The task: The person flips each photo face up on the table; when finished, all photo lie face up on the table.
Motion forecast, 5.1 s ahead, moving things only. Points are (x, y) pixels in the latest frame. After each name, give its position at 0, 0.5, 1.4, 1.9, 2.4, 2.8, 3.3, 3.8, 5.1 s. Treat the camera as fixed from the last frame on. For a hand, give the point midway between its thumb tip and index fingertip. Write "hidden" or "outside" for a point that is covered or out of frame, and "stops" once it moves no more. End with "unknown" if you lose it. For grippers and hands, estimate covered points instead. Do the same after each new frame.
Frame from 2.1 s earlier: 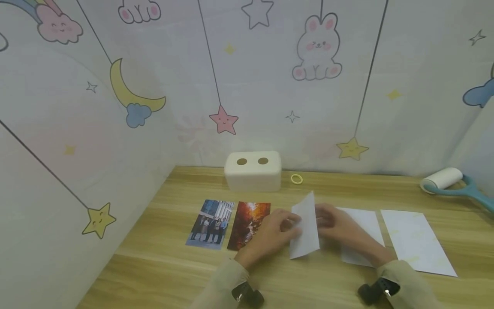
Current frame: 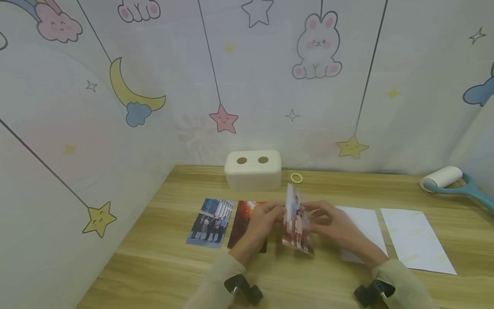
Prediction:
left hand: (283, 207) (277, 203) (275, 205) (275, 210) (276, 216) (277, 220) (276, 220) (276, 221) (306, 218)
right hand: (298, 214) (306, 208) (308, 207) (308, 210) (307, 215) (307, 218) (305, 219) (305, 221) (333, 203)

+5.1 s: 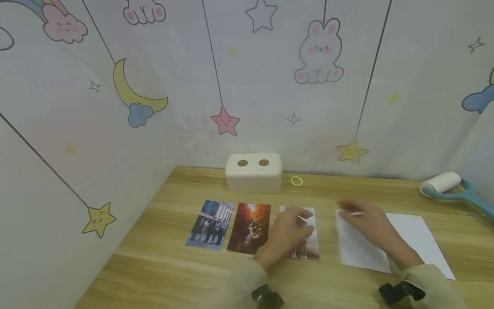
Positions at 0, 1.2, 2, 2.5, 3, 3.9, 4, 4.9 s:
pink sky silhouette photo: (360, 242) (363, 240) (363, 239) (364, 238) (364, 235) (365, 234) (365, 234) (362, 228)
left hand: (306, 221) (344, 242) (347, 250) (346, 247) (346, 246) (345, 247) (345, 246) (341, 235)
right hand: (333, 206) (367, 220) (366, 223) (368, 223) (372, 224) (373, 222) (373, 221) (357, 226)

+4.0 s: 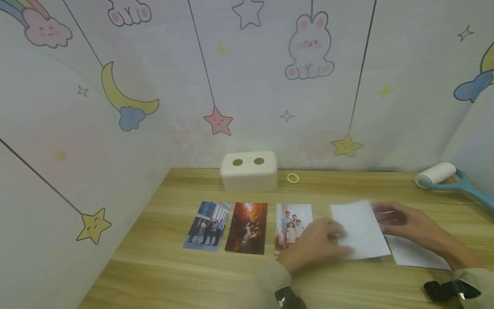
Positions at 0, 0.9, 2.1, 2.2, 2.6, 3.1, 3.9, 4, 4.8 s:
pink sky silhouette photo: (360, 230) (356, 224) (343, 223) (342, 223) (341, 216) (342, 216) (345, 220) (346, 221) (346, 227)
left hand: (343, 241) (338, 230) (332, 209) (332, 209) (326, 208) (322, 206) (320, 210) (321, 211) (320, 219)
right hand: (369, 215) (354, 220) (339, 219) (340, 219) (341, 218) (346, 213) (353, 210) (353, 210) (350, 215)

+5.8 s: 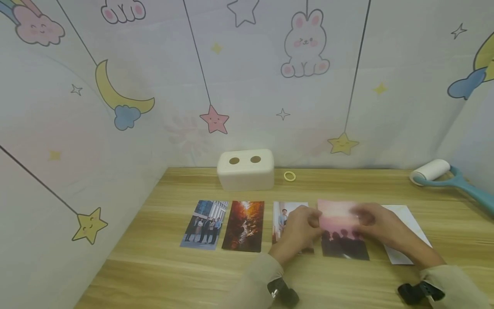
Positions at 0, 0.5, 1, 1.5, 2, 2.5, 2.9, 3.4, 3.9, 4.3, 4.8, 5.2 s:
blue sunset photo: (408, 227) (408, 227) (408, 227) (408, 227) (408, 227) (408, 227) (408, 227) (406, 246) (408, 243) (407, 241) (412, 239) (412, 243)
left hand: (316, 222) (315, 221) (315, 221) (321, 220) (352, 223) (377, 233) (390, 240) (391, 248) (393, 250) (393, 248) (391, 243) (390, 245)
right hand: (345, 218) (345, 218) (346, 218) (354, 208) (375, 199) (397, 203) (405, 210) (404, 215) (404, 216) (405, 216) (414, 224) (417, 227)

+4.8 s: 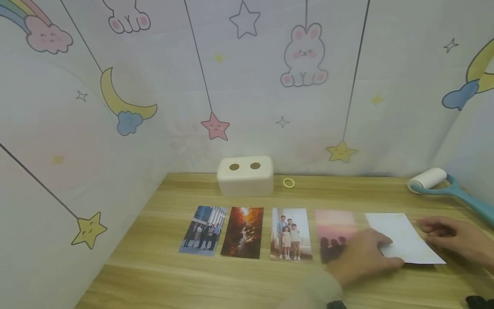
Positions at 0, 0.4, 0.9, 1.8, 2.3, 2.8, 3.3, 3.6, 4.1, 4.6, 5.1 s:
blue sunset photo: (402, 239) (402, 241) (403, 239) (396, 233) (388, 231) (388, 231) (390, 228) (389, 226) (390, 228) (393, 232) (394, 236)
left hand: (389, 250) (388, 252) (387, 245) (384, 230) (377, 220) unknown
right hand: (412, 231) (415, 234) (410, 231) (391, 228) (384, 230) (383, 229) (389, 219) (394, 219) (395, 221) (396, 226) (397, 230)

